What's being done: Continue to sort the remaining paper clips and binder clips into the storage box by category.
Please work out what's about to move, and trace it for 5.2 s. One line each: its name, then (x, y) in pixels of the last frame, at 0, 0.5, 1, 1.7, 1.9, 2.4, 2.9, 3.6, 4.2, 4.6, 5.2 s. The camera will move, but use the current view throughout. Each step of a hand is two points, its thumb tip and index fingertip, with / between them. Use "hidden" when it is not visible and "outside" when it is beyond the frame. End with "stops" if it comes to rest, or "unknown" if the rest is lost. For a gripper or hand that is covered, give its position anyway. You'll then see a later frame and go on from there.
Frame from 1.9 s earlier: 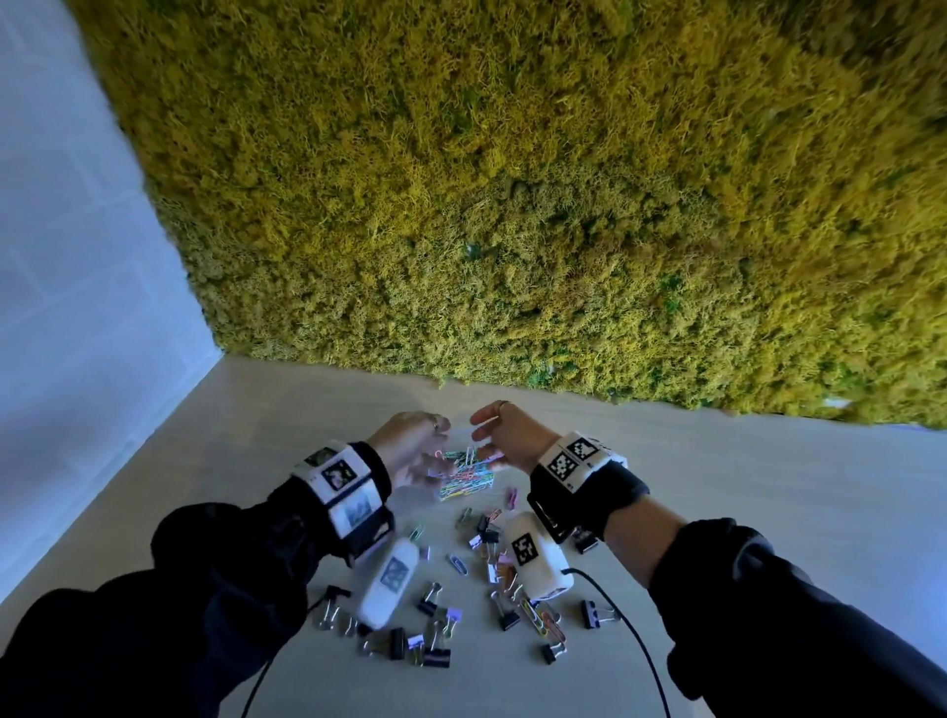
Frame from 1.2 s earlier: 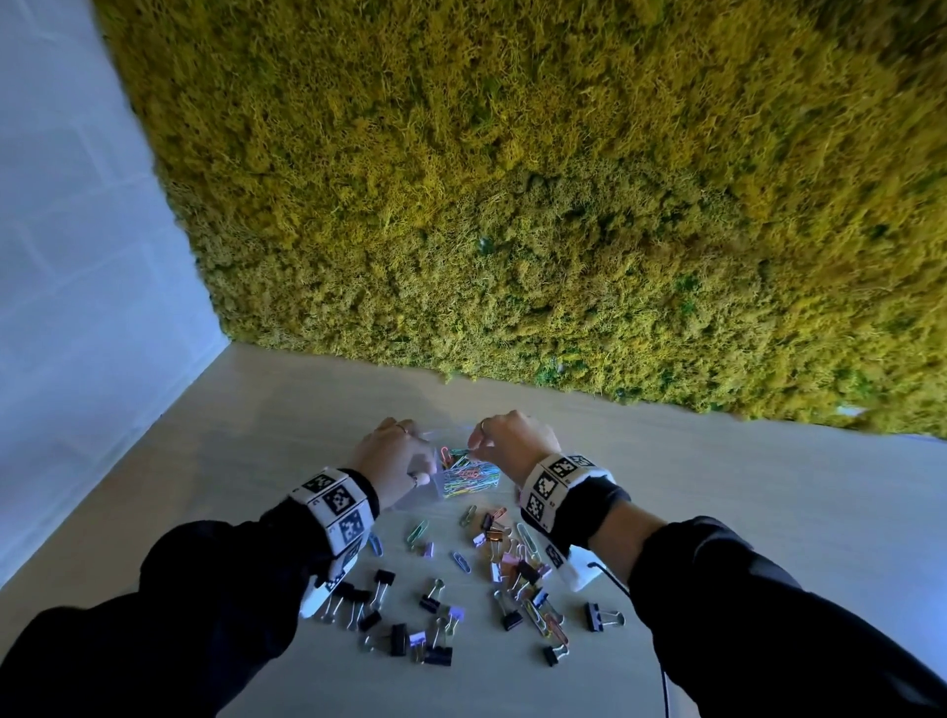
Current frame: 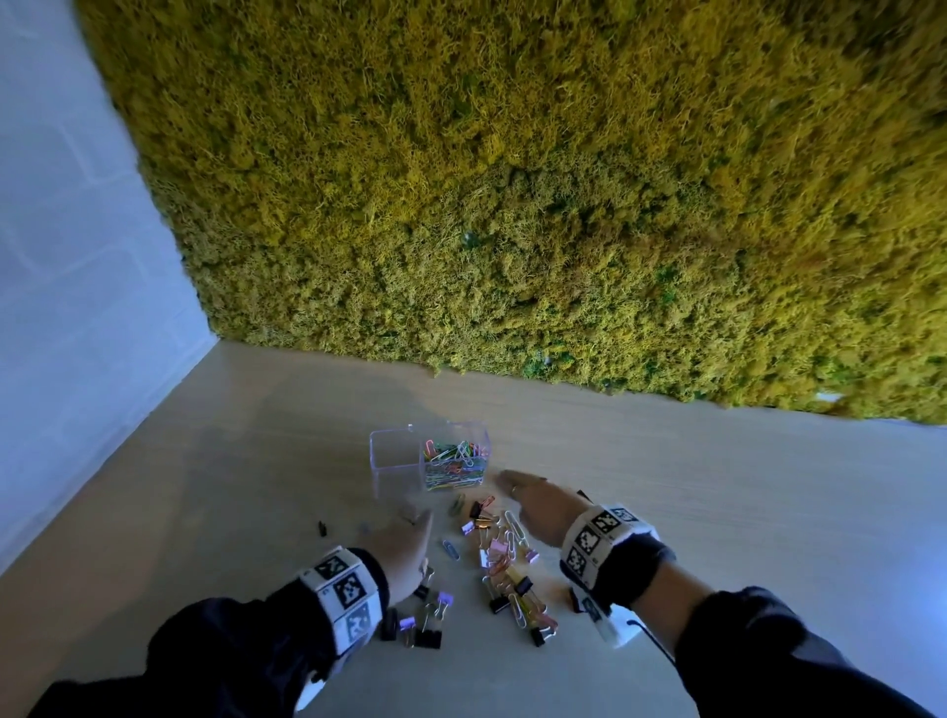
green paper clip: hidden hidden hidden hidden hidden hidden hidden (461, 626) (465, 636) (465, 636) (461, 646)
pink paper clip: (506, 483) (506, 483) (506, 483) (506, 483) hidden hidden hidden hidden hidden hidden (561, 641)
gold binder clip: hidden hidden (485, 526) (485, 526) (483, 521) (478, 509) (474, 497) stops
left hand: (420, 549)/(433, 495) (451, 663)/(458, 614) (368, 693)/(395, 662) (446, 538)/(465, 502) (454, 540)/(480, 490) (449, 570)/(473, 535) (436, 537)/(478, 509) (444, 601)/(476, 578) (476, 583)/(503, 545) (460, 622)/(479, 565) (479, 639)/(485, 613)
right hand: (524, 498)/(500, 481) (516, 557)/(492, 543) (522, 677)/(465, 620) (512, 581)/(480, 580) (520, 519)/(482, 496) (571, 539)/(526, 518) (555, 553)/(508, 525) (562, 632)/(542, 615) (553, 661)/(544, 590) (545, 705)/(569, 633) (549, 638)/(544, 628)

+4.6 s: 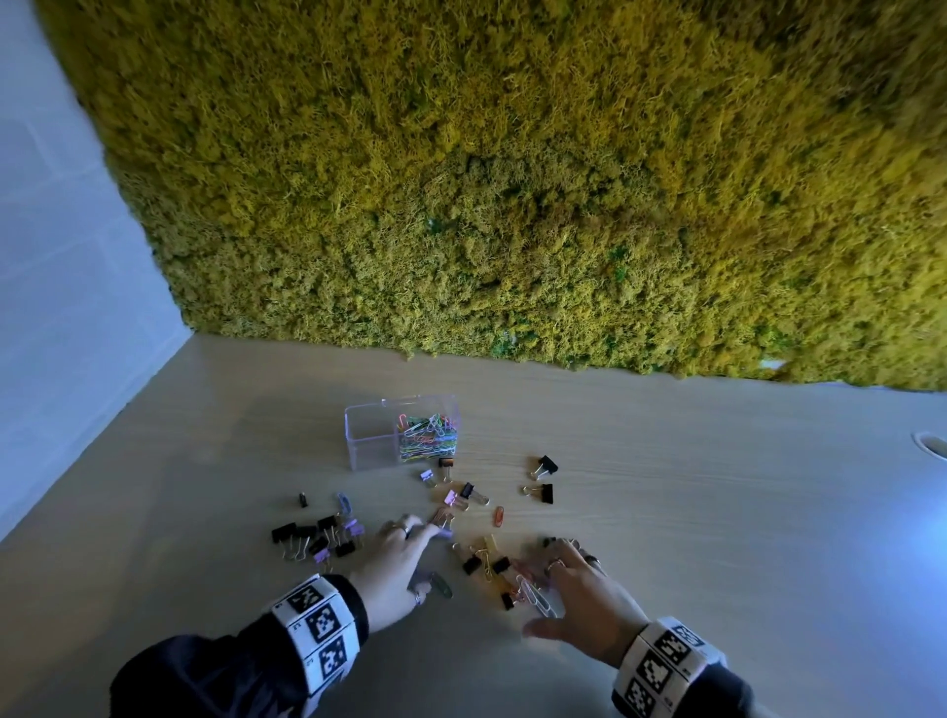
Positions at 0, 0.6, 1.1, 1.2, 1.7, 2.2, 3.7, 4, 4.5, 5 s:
green paper clip: (440, 586) (437, 595) (434, 603) hidden hidden hidden (378, 627) (389, 629) hidden hidden
left hand: (434, 573)/(451, 523) (453, 589)/(459, 567) (420, 602)/(436, 581) (421, 598)/(431, 589) (454, 579)/(449, 597) (431, 570)/(428, 574) (428, 529)/(403, 549) (387, 635)/(390, 612) (388, 517)/(379, 512) (405, 424)/(405, 426)
right hand: (513, 637)/(537, 580) (517, 583)/(513, 575) (540, 570)/(535, 563) (547, 553)/(547, 550) (513, 589)/(515, 584) (537, 545)/(525, 541) (486, 559)/(488, 552) (510, 485)/(504, 512) (514, 474)/(495, 488) (511, 518)/(519, 516)

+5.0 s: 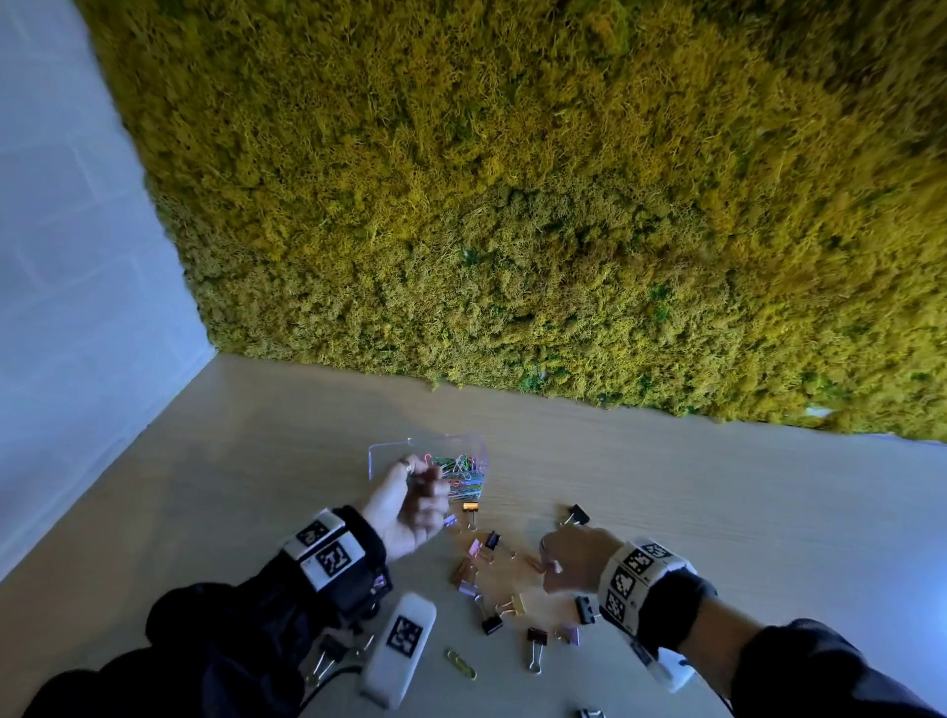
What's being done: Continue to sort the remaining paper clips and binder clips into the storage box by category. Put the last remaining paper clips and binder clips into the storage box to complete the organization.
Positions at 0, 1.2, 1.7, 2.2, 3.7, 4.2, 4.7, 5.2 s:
clear two-compartment storage box: (435, 465) (435, 465) (435, 465) (431, 477) (456, 494) stops
large black binder clip: (577, 515) (577, 515) (577, 515) (577, 515) (577, 515) (544, 551) hidden hidden
handful of black and yellow binder clips: hidden hidden hidden hidden (401, 607) (402, 616) (414, 623) (422, 616)
left hand: (433, 470)/(433, 474) (399, 475)/(413, 451) unknown
right hand: (540, 576)/(548, 574) (451, 457)/(443, 444) (524, 536)/(505, 505) (464, 483)/(466, 434) (532, 632)/(542, 616) (517, 559)/(527, 545) (478, 606)/(485, 591) (472, 558)/(473, 557)

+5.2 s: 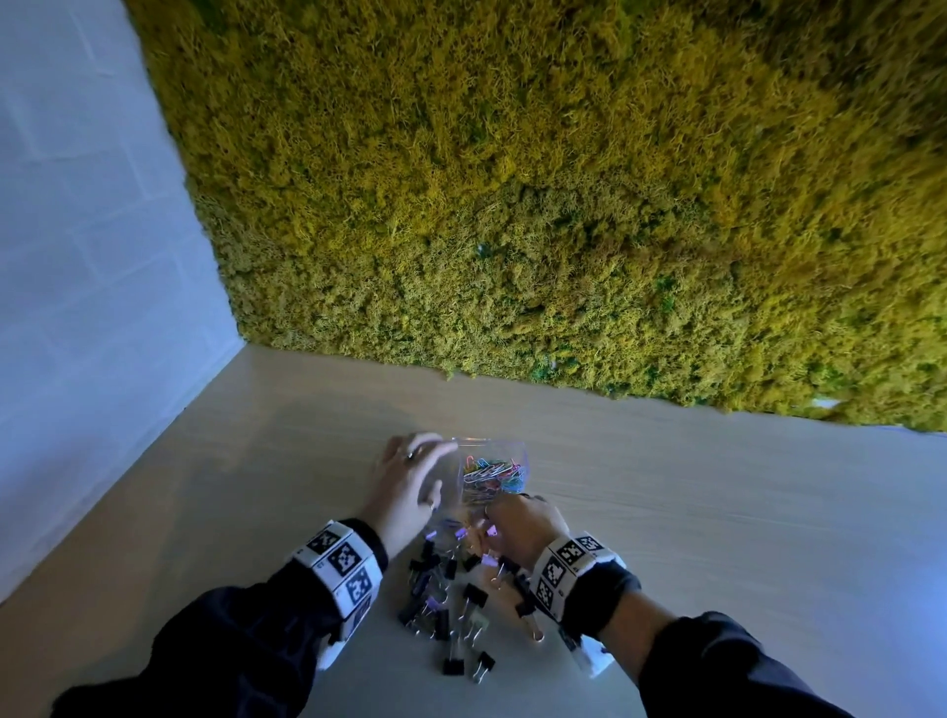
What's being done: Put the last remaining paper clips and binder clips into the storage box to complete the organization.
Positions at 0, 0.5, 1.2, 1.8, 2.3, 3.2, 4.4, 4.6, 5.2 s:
handful of black and yellow binder clips: (436, 585) (436, 585) (436, 585) (436, 585) (444, 580) (463, 579) (430, 543) (449, 542) (420, 475)
left hand: (435, 485)/(452, 441) (434, 479)/(443, 430) (435, 479)/(442, 431) (432, 481)/(440, 432) (455, 595)/(439, 533) (433, 597)/(454, 557) (436, 531)/(457, 524) (458, 510)/(478, 518) (414, 447)/(440, 455)
right hand: (485, 531)/(487, 531) (485, 527)/(489, 528) (499, 552)/(510, 557) (501, 451)/(502, 461) (510, 601)/(537, 571) (473, 612)/(473, 569) (485, 561)/(487, 545) (441, 545)/(440, 526) (485, 456)/(491, 427)

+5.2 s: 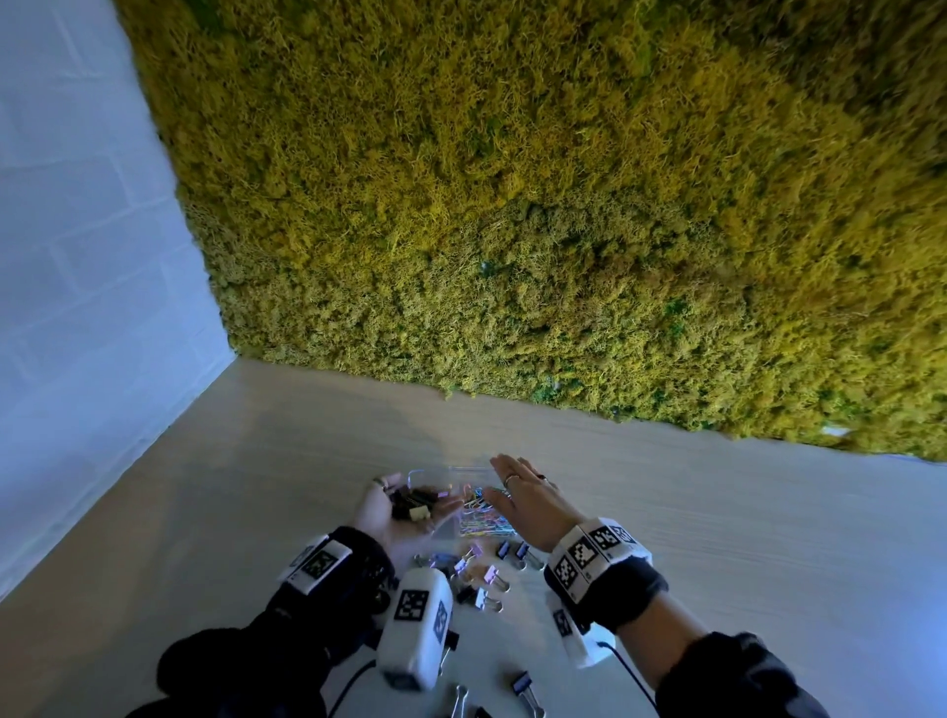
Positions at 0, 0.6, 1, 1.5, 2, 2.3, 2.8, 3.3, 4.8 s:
handful of black and yellow binder clips: (416, 506) (434, 523) (434, 523) (434, 523) (434, 523) (434, 523) (434, 523) (434, 523) hidden
handful of black binder clips: hidden hidden (427, 629) (430, 630) (447, 628) (438, 616) (388, 577) (375, 572) (434, 515)
left hand: (409, 477)/(438, 487) (391, 449)/(427, 469) (432, 573)/(407, 546) outside/(443, 586) (452, 699)/(461, 585) (433, 634)/(446, 593) (379, 582)/(400, 574) (408, 537)/(404, 549) (378, 478)/(396, 472)
right hand: (485, 489)/(491, 455) (512, 461)/(515, 453) (513, 569)/(524, 562) outside/(492, 598) outside/(473, 617) (482, 670)/(490, 604) (501, 612)/(491, 597) (522, 594)/(509, 581) (538, 490)/(522, 488)

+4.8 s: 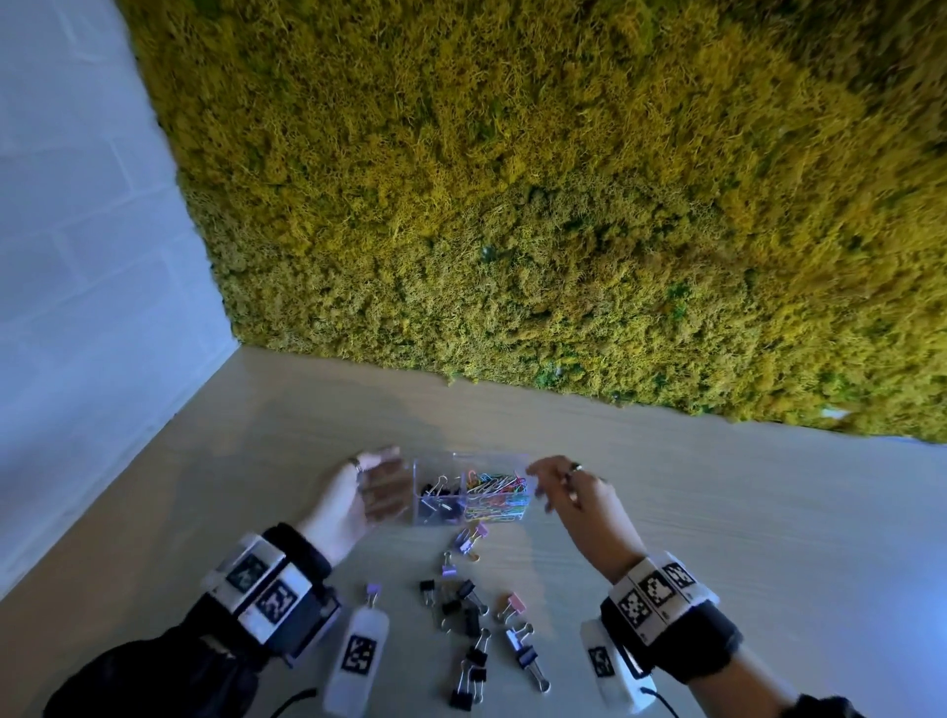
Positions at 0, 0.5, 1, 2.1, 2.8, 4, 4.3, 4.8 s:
handful of black and purple binder clips: (473, 619) (454, 609) (461, 602) (483, 575) (423, 549) (435, 479) (443, 497) (443, 497)
small cluster of mixed binder clips: hidden hidden hidden hidden (478, 570) (478, 570) (478, 570) (478, 596)
left hand: (384, 461)/(402, 455) (441, 618)/(428, 586) (447, 630)/(408, 550) (458, 590)/(453, 543) (426, 522)/(443, 527) (402, 441)/(440, 470) (403, 496)/(420, 498) (432, 574)/(452, 522)
right hand: (542, 470)/(526, 468) (488, 617)/(475, 567) (470, 599)/(479, 567) (505, 610)/(489, 607) (486, 527)/(494, 526) (503, 467)/(509, 443) (505, 514)/(516, 526) (471, 654)/(469, 560)

